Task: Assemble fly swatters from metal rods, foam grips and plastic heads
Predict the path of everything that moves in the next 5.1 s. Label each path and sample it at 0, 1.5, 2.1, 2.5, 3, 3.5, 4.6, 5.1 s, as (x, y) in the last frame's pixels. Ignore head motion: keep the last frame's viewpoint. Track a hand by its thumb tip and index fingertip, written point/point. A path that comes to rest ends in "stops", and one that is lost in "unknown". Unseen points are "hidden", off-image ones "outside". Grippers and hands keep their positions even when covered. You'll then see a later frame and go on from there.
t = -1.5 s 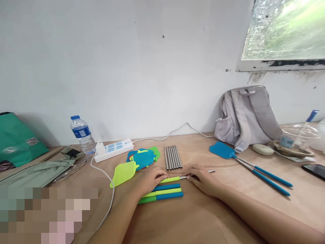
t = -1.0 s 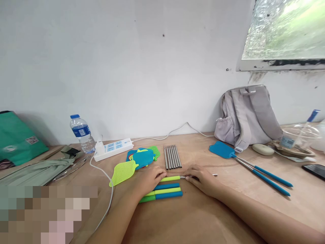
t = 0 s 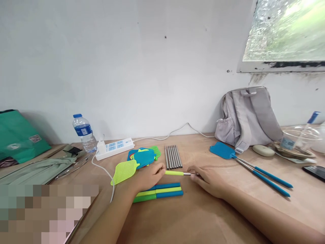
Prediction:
yellow-green foam grip: (174, 174) (194, 180) (218, 160) (234, 157) (230, 161) (239, 130) (240, 133) (228, 137)
metal rod: (194, 175) (206, 178) (208, 171) (211, 165) (208, 159) (222, 156) (219, 166) (217, 168)
yellow-green swatter head: (125, 171) (125, 171) (114, 172) (140, 143) (203, 181) (211, 187) stops
left hand: (166, 169)/(164, 175) (164, 158)/(162, 163) (129, 168)/(133, 163) (136, 149)/(141, 141) (195, 188)/(198, 178) (200, 197)/(205, 199) (200, 196)/(206, 196) (201, 197)/(206, 194)
right hand: (193, 178)/(190, 175) (197, 179)/(198, 175) (201, 165)/(203, 168) (211, 157)/(209, 162) (210, 156)/(209, 160) (221, 139)/(222, 147) (217, 144)/(219, 158) (210, 149)/(217, 165)

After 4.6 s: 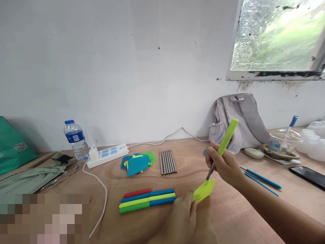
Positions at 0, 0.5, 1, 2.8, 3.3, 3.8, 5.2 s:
yellow-green foam grip: (227, 137) (218, 141) (216, 142) hidden (271, 196) stops
metal rod: (211, 169) (209, 172) (208, 173) hidden (239, 175) stops
yellow-green swatter head: (204, 190) (204, 191) (203, 192) hidden (215, 161) stops
blue foam grip: (163, 201) (163, 201) (163, 201) (163, 201) (163, 201) (163, 201) (174, 205)
metal rod: (173, 161) (173, 161) (173, 161) (173, 161) (173, 161) (176, 163) (213, 199)
left hand: (195, 202)/(200, 202) (195, 202)/(200, 199) (195, 201)/(200, 196) (198, 222)/(207, 222) (161, 210)/(168, 208) (163, 209)/(168, 204) (173, 208)/(178, 206)
right hand: (207, 148)/(210, 162) (201, 153)/(208, 169) (201, 154)/(207, 170) unknown

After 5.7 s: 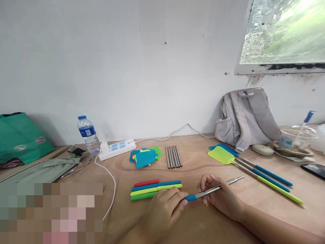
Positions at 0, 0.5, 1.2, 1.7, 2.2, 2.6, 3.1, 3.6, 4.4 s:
blue foam grip: (186, 199) (188, 204) (200, 223) (197, 218) (192, 190) (201, 177) (203, 176) (209, 176) (208, 180)
metal rod: (219, 187) (220, 189) (237, 221) (237, 220) (228, 191) (240, 199) (232, 197) (214, 170) (188, 174)
blue swatter head: (146, 159) (146, 159) (146, 159) (146, 159) (146, 159) (145, 158) (145, 161) (144, 158) (155, 175)
left hand: (186, 202)/(191, 197) (190, 210)/(192, 205) (192, 222)/(192, 229) (191, 223)/(190, 221) (130, 168)/(140, 159) (135, 168)/(145, 160) (136, 167)/(144, 161) (137, 160)/(136, 157) (150, 164)/(150, 161)
right hand: (208, 175)/(206, 189) (209, 178)/(205, 195) (203, 212)/(193, 222) (206, 208)/(191, 207) (205, 176)/(195, 187) (200, 183)/(202, 182) (204, 178)/(206, 185) (206, 180)/(206, 178) (204, 182)/(195, 177)

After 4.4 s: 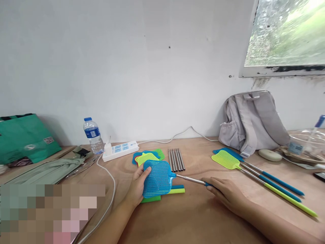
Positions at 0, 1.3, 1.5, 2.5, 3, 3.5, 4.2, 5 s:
blue foam grip: (212, 186) (226, 185) (227, 188) (224, 189) (242, 170) (274, 174) (279, 183) (279, 183)
metal rod: (191, 179) (202, 184) (204, 186) (200, 185) (217, 157) (246, 164) (249, 167) (249, 167)
blue swatter head: (157, 178) (165, 185) (169, 188) (168, 180) (188, 143) (220, 151) stops
metal rod: (181, 159) (181, 159) (181, 159) (181, 159) (181, 159) (181, 159) (181, 159) (202, 185)
left hand: (152, 167)/(153, 163) (174, 190)/(175, 178) (178, 192)/(178, 183) (177, 184)/(170, 174) (150, 175)/(150, 173) (144, 186)/(148, 185) (167, 196)/(175, 193) (164, 200)/(172, 196)
right hand: (208, 188)/(199, 182) (218, 188)/(212, 185) (218, 190)/(215, 192) (214, 191)/(211, 190) (234, 170)/(231, 163) (253, 166)/(256, 164) (188, 168)/(183, 168) (202, 194)/(197, 197)

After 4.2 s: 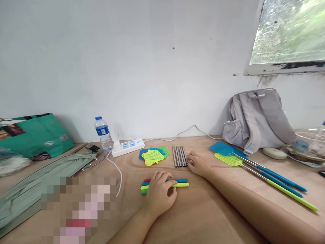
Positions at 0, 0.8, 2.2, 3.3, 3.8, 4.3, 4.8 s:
yellow-green foam grip: (178, 185) (179, 186) (189, 193) (193, 203) (196, 206) (195, 186) (210, 168)
metal rod: (185, 156) (205, 178) (222, 192) (212, 198) (211, 203) (215, 194) (219, 185)
left hand: (172, 188)/(180, 185) (170, 191)/(176, 188) (180, 196)/(185, 193) (189, 207)/(193, 203) (190, 213)/(194, 209) (142, 171)/(147, 171) (142, 173)/(152, 170)
right hand: (191, 164)/(187, 164) (205, 188)/(200, 190) (208, 195)/(198, 189) (215, 200)/(208, 195) (213, 205)/(208, 201) (207, 197)/(209, 191) (209, 182)/(212, 182)

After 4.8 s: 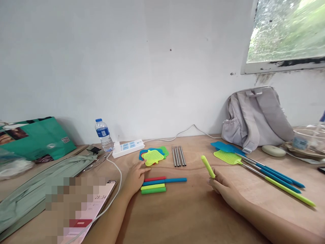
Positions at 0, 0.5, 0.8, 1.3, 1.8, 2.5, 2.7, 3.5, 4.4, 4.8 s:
yellow-green foam grip: (208, 167) (211, 164) (213, 162) (215, 162) (215, 162) (214, 161) (215, 162) (246, 169) (234, 175) (233, 176)
metal rod: (216, 182) hidden hidden hidden hidden hidden hidden (218, 179) (209, 177) (207, 180)
yellow-green swatter head: (153, 157) (152, 156) (153, 158) (153, 160) (153, 160) (153, 159) (154, 159) (152, 154) (171, 180) (175, 184)
left hand: (141, 173)/(151, 170) (143, 170)/(150, 164) (142, 170)/(150, 169) (137, 175)/(133, 170) (137, 175)/(132, 167) (137, 175)/(149, 171) (139, 176)/(151, 169) (144, 163)/(141, 161) (172, 197)/(174, 183) (174, 204)/(179, 189)
right hand: (207, 180)/(210, 180) (208, 179)/(212, 179) (209, 178)/(214, 179) (208, 178)/(214, 180) (208, 177)/(214, 178) (208, 177)/(214, 179) (208, 177)/(213, 178) (219, 171)/(222, 181) (213, 175)/(216, 179) (211, 176)/(215, 180)

